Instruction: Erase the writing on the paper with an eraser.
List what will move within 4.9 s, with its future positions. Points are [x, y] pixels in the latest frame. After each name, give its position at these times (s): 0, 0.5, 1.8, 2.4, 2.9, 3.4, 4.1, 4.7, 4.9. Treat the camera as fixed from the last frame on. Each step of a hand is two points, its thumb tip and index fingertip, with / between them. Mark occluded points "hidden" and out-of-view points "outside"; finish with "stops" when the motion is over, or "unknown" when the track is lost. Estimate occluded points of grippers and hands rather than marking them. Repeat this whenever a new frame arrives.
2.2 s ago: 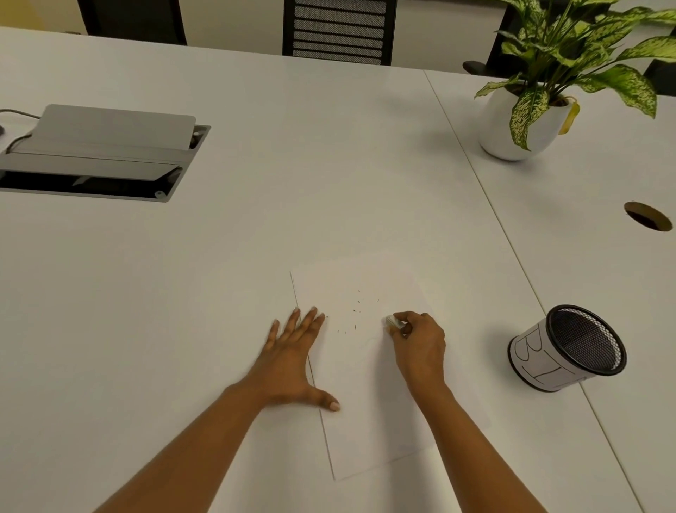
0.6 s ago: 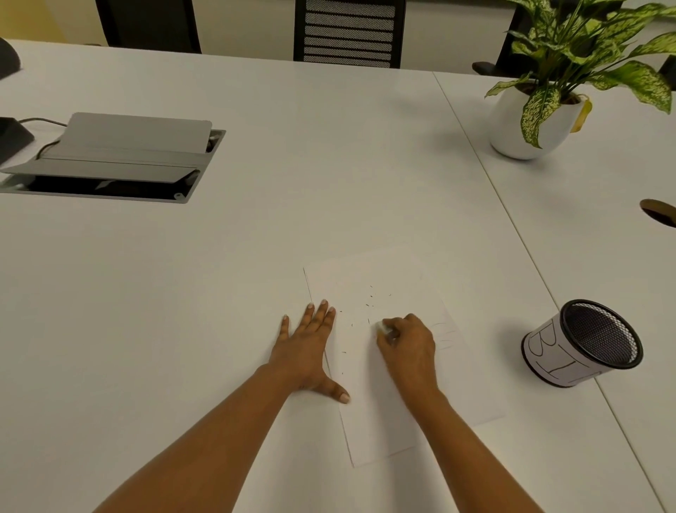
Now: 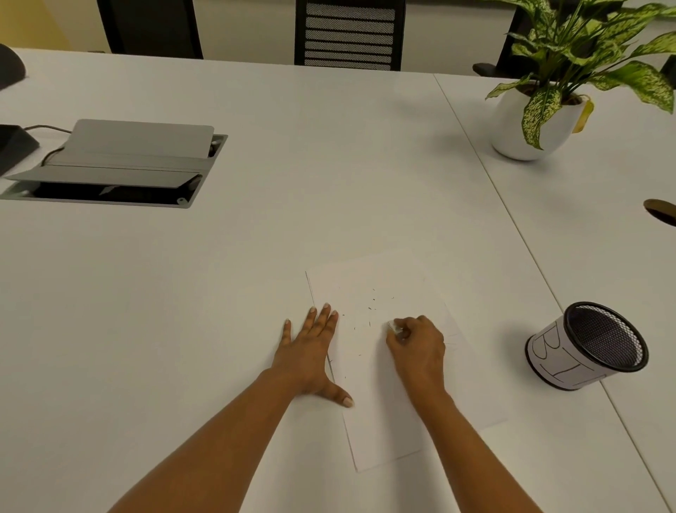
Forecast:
small white eraser: [396, 328] [410, 336] [357, 378] [364, 363] [350, 368] [366, 362] [357, 352] [347, 356] [396, 331]
right hand: [391, 327]/[393, 322] [408, 332]/[409, 329] [362, 372]/[362, 365] [368, 358]/[371, 359] [343, 368]/[347, 367] [369, 356]/[370, 355] [352, 350]/[356, 351] [341, 353]/[343, 351] [393, 328]/[395, 328]

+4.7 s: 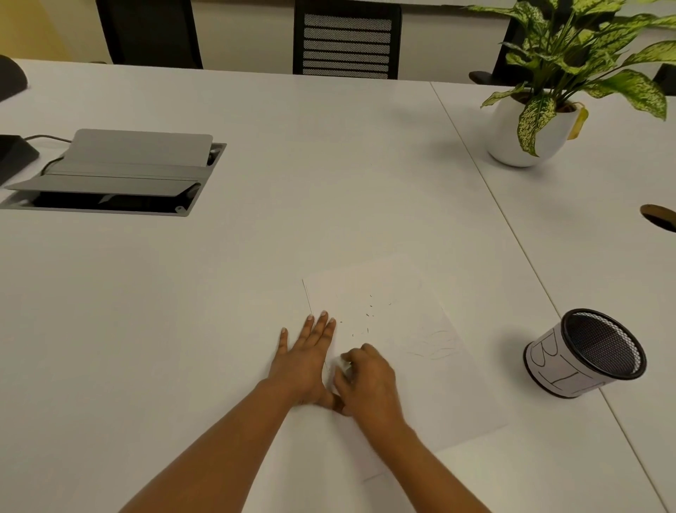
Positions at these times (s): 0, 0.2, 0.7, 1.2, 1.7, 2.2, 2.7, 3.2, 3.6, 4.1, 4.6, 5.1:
white sheet of paper: [395, 360] [395, 360] [395, 360] [395, 360] [395, 360] [358, 370] stops
small white eraser: [344, 365] [394, 339] [375, 367] [368, 376] [420, 350] [385, 367] [368, 375] [372, 375] [392, 365] [394, 359] [385, 350] [400, 335]
left hand: [349, 405]/[331, 313] [350, 409]/[331, 314] [351, 409]/[330, 314] [351, 409]/[330, 314] [351, 409]/[329, 313] [399, 419]/[356, 313] [393, 408]/[356, 314] [396, 412]/[356, 314] [400, 418]/[356, 313] [399, 411]/[355, 313] stops
right hand: [338, 361]/[341, 360] [390, 336]/[393, 335] [374, 363]/[377, 360] [367, 375]/[371, 373] [415, 348]/[417, 346] [376, 364]/[382, 362] [367, 367]/[372, 367] [366, 371]/[369, 369] [389, 361]/[391, 365] [383, 357]/[386, 359] [380, 345]/[382, 345] [396, 330]/[398, 332]

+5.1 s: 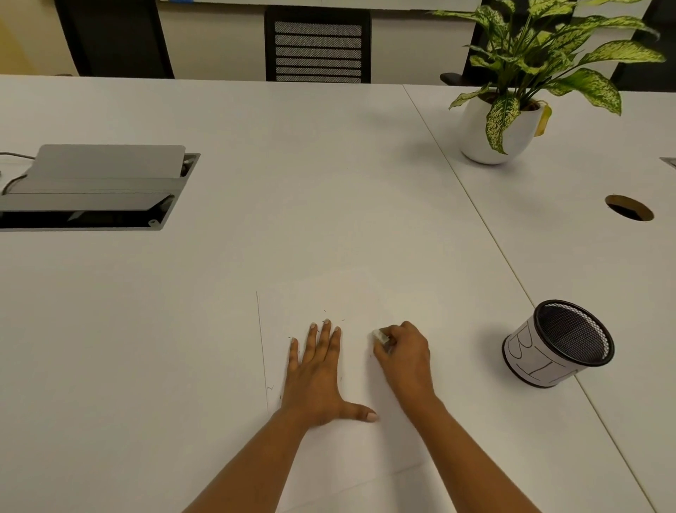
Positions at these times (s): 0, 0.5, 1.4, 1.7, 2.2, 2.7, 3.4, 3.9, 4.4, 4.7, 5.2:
small white eraser: [381, 337] [389, 345] [386, 373] [382, 378] [410, 360] [419, 364] [380, 390] [375, 381] [370, 375] [400, 339] [398, 336]
right hand: [377, 333]/[380, 335] [388, 338]/[390, 342] [386, 369]/[390, 375] [379, 375]/[382, 381] [401, 359]/[402, 365] [414, 360]/[416, 367] [378, 386]/[383, 394] [371, 377]/[373, 388] [370, 367]/[371, 371] [400, 333]/[402, 338] [394, 331]/[397, 337]

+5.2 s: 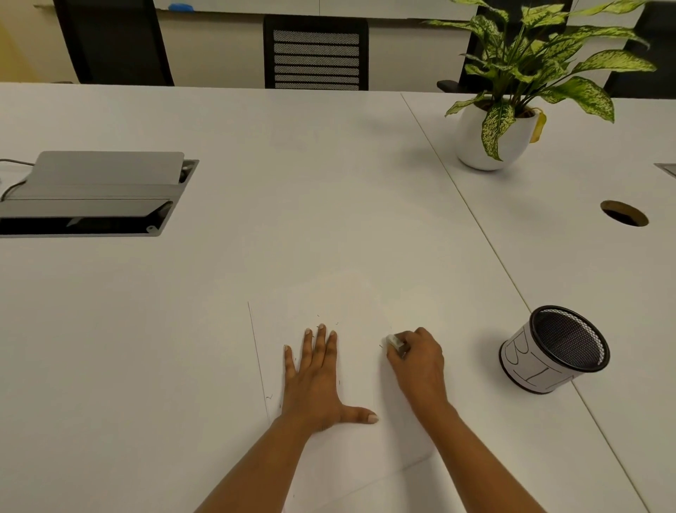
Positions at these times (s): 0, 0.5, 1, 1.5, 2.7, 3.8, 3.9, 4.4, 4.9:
small white eraser: [395, 342] [402, 336] [392, 363] [393, 377] [421, 343] [386, 358] [382, 359] [404, 360] [420, 356]
left hand: [380, 415]/[330, 325] [380, 414]/[330, 325] [380, 415]/[330, 326] [381, 415]/[330, 325] [375, 431]/[339, 327] [371, 398]/[327, 357] [376, 406]/[326, 360] stops
right hand: [392, 337]/[394, 343] [398, 331]/[404, 332] [391, 357]/[395, 362] [385, 377]/[390, 383] [416, 340]/[416, 344] [360, 378]/[358, 378] [389, 365]/[383, 359] [398, 362]/[400, 361] [423, 352]/[419, 348]

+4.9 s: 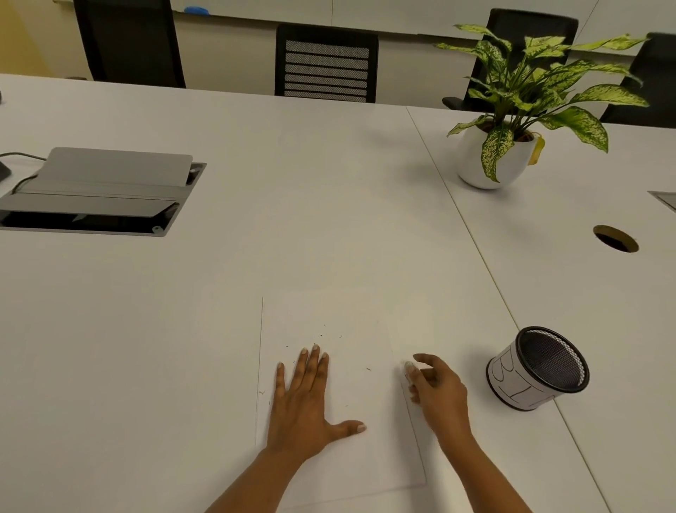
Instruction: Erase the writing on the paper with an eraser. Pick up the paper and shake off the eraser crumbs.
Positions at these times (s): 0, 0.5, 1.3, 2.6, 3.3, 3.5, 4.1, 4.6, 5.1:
white sheet of paper: [331, 389] [331, 389] [331, 389] [331, 389] [328, 383] [327, 379] [345, 375] [367, 369] [374, 339]
small white eraser: [410, 368] hidden hidden [407, 315] [407, 315] [407, 315] hidden hidden hidden
left hand: [364, 414]/[320, 366] [361, 409]/[323, 363] [345, 393]/[320, 350] [266, 354]/[243, 341] [276, 321]/[272, 322] [273, 318]/[274, 315] [277, 319]/[284, 311] [290, 316]/[304, 303] [291, 306]/[303, 287]
right hand: [413, 364]/[409, 360] [400, 365]/[399, 381] [390, 366]/[395, 363] [388, 353]/[392, 337] [377, 362]/[390, 345] [385, 354]/[393, 342] [414, 339]/[405, 333] [445, 344]/[440, 337] [454, 339]/[454, 333]

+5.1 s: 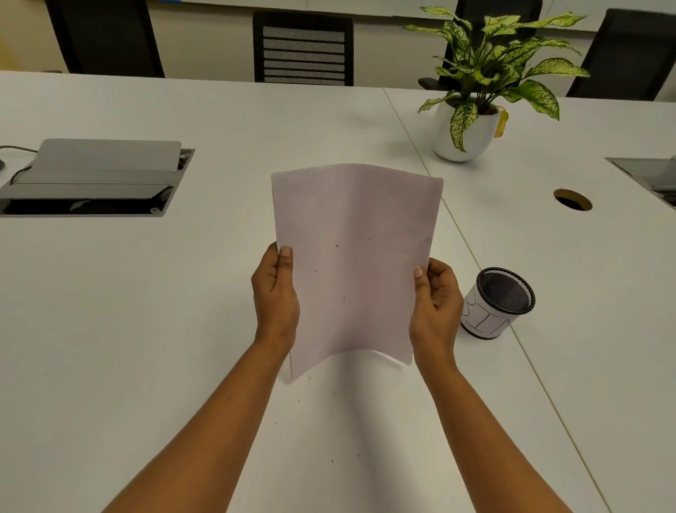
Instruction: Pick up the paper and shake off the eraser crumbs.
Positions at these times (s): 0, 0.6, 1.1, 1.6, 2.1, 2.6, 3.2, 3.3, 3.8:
white sheet of paper: [354, 267] [358, 256] [357, 256] [348, 254] [345, 253] [353, 254] [352, 250] [352, 254] [350, 258]
right hand: [419, 268]/[418, 261] [421, 271]/[420, 266] [408, 276]/[403, 273] [471, 226]/[475, 219] [353, 232]/[329, 247] [322, 256]/[305, 258] [316, 243]/[299, 244] [314, 289]/[302, 293] [385, 216]/[366, 225]

